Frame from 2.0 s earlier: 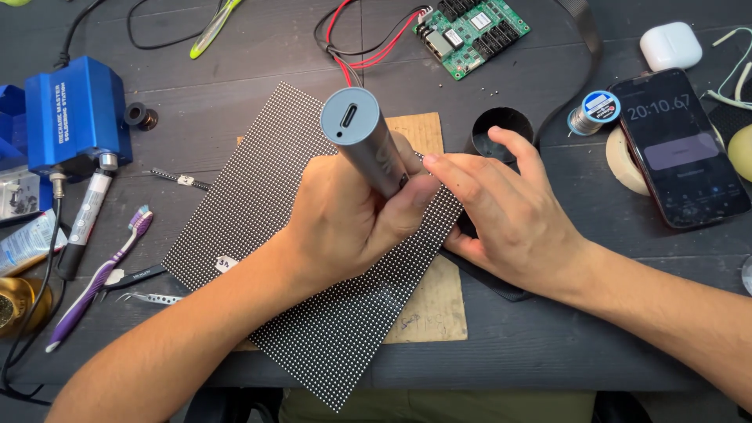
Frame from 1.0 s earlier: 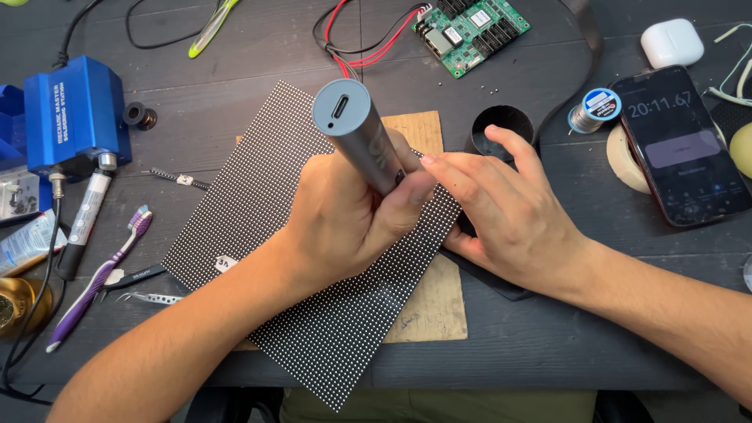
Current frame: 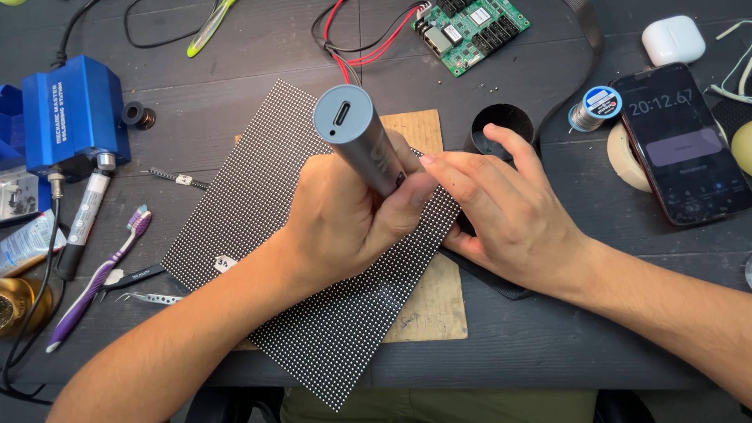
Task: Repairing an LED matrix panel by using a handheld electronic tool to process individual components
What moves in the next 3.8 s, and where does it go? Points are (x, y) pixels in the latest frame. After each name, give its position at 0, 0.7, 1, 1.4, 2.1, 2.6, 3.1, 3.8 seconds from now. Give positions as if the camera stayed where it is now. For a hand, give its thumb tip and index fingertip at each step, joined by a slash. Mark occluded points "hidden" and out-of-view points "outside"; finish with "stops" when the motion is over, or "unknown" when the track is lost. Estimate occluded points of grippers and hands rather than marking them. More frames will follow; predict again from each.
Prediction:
grey cylindrical electric screwdriver: (370, 153) (375, 157) (379, 159) (384, 161) (387, 161) (319, 124) (323, 117) (330, 122)
left hand: (421, 184)/(401, 185) (425, 185)/(412, 175) (427, 185)/(415, 178) (430, 187)/(415, 177) (430, 185)/(412, 175) (384, 156)/(381, 155) (380, 151)/(372, 141) (386, 153)/(373, 142)
right hand: (455, 202)/(429, 160) (447, 206)/(430, 162) (448, 207)/(432, 164) (447, 207)/(434, 166) (445, 208)/(432, 167) (436, 209)/(427, 162) (428, 209)/(424, 163) (425, 211)/(424, 164)

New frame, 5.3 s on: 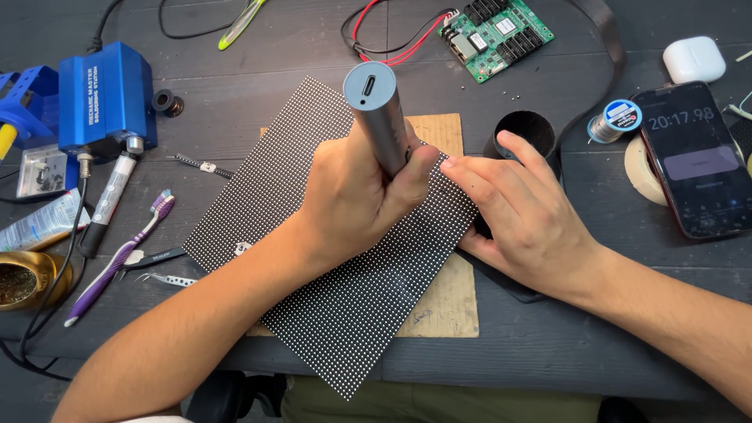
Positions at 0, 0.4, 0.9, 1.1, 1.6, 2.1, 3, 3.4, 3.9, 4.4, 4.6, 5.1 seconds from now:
grey cylindrical electric screwdriver: (384, 127) (387, 132) (345, 118) (351, 120) (355, 119) (355, 120) (367, 139) (370, 138) (374, 141) (350, 132) (398, 177) (434, 184)
left hand: (428, 157)/(407, 138) (427, 160)/(410, 149) (399, 149)/(390, 154) (402, 150)/(393, 150) (404, 151)/(392, 147) (408, 150)/(393, 148) (415, 163)/(398, 155) (417, 164)/(402, 156) (420, 163)/(404, 160) (416, 157)/(415, 168) (470, 204)/(462, 213) (500, 213)/(477, 225)

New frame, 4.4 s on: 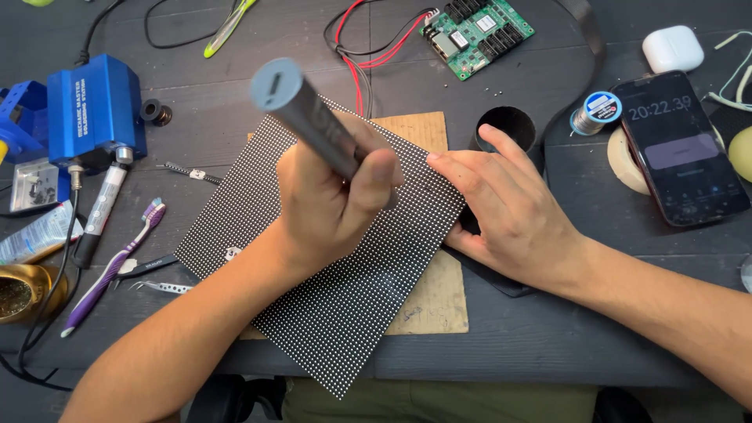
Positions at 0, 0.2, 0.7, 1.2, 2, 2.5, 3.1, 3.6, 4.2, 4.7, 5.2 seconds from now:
grey cylindrical electric screwdriver: (323, 134) (370, 177) (407, 182) (412, 185) (421, 199) (423, 200) (425, 199) (355, 110) (395, 114) (402, 122) (404, 117)
left hand: (388, 156)/(391, 167) (439, 200)/(437, 210) (469, 208)/(453, 221) (465, 210)/(446, 221) (469, 217)/(440, 216) (471, 218)/(446, 214) (473, 218)/(443, 216) (444, 144)/(440, 164) (466, 150)/(467, 153) (478, 154)/(470, 168) (476, 151)/(473, 162)
right hand: (436, 207)/(435, 158) (437, 205)/(436, 157) (445, 200)/(438, 159) (443, 201)/(438, 160) (452, 199)/(437, 161) (449, 201)/(438, 159) (441, 203)/(439, 161) (454, 208)/(443, 163) (450, 200)/(458, 176) stops

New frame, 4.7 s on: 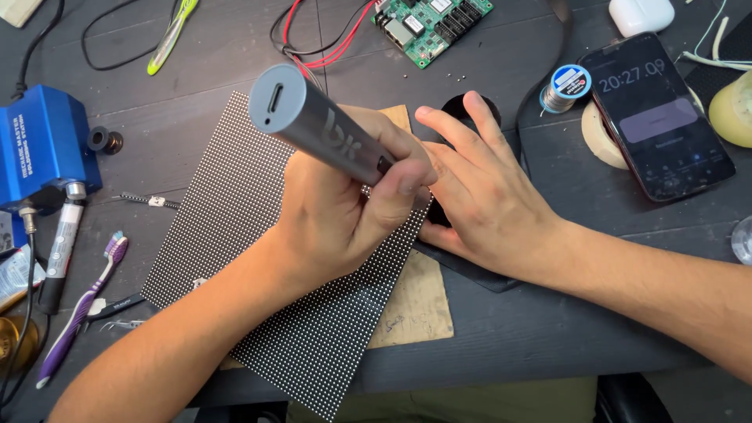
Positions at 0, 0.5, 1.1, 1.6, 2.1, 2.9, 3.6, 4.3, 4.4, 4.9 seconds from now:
grey cylindrical electric screwdriver: (330, 136) (333, 130) (336, 130) (357, 149) (379, 141) (385, 135) (292, 87) (261, 82) (249, 83) (266, 142)
left hand: (414, 167)/(419, 175) (415, 161)/(422, 168) (417, 159)/(423, 161) (433, 172)/(424, 173) (441, 171)/(416, 181) (443, 175)/(424, 161) (357, 109)/(349, 114) (336, 105)/(341, 115) (329, 106)/(336, 118) (353, 162)/(377, 166)
right hand: (413, 203)/(419, 175) (418, 207)/(419, 178) (413, 210)/(421, 178) (402, 208)/(413, 166) (400, 210)/(415, 160) (405, 209)/(411, 152) (423, 209)/(403, 169) (408, 248)/(396, 177) (400, 265)/(393, 178) (403, 215)/(405, 188)

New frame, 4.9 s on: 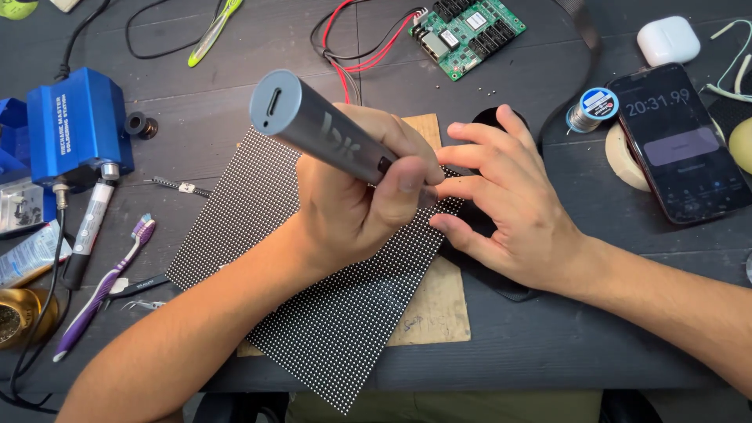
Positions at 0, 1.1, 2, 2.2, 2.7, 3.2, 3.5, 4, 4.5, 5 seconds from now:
grey cylindrical electric screwdriver: (331, 137) (333, 142) (364, 109) (368, 108) (379, 116) (387, 119) (389, 119) (390, 120) (386, 119) (333, 93)
left hand: (416, 161)/(426, 169) (426, 168)/(431, 174) (426, 141)/(419, 138) (428, 141)/(420, 136) (434, 144)/(421, 139) (437, 150)/(419, 138) (435, 148)/(423, 140) (436, 151)/(427, 141) (433, 151)/(425, 144) (387, 118)/(375, 121)
right hand: (435, 219)/(436, 193) (444, 204)/(443, 203) (423, 278)/(440, 155) (424, 259)/(443, 158) (424, 242)/(449, 167) (423, 239)/(453, 174) (425, 243)/(452, 175) (428, 247)/(454, 176) (422, 244)/(448, 173) (425, 240)/(435, 170)

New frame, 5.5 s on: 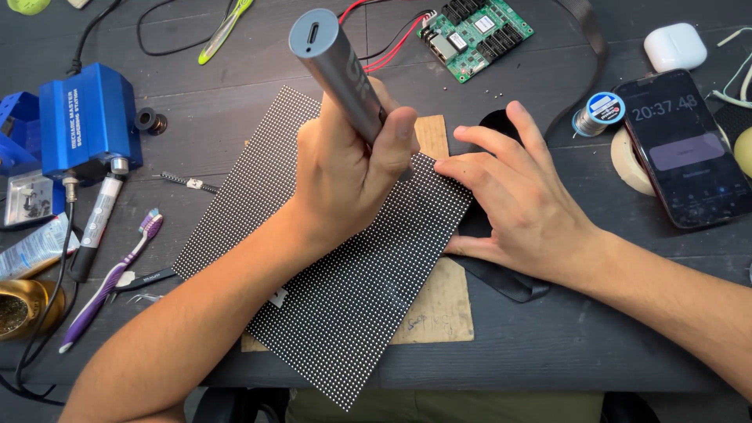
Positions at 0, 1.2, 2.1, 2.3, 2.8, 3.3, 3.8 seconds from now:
grey cylindrical electric screwdriver: (350, 92) (366, 103) (371, 101) (373, 104) (311, 75) (322, 76) (328, 80)
left hand: (405, 117)/(392, 120) (414, 129)/(396, 124) (417, 130)/(396, 118) (420, 130)/(398, 119) (364, 93)/(352, 103) (371, 98)/(359, 105) (376, 99)/(359, 101)

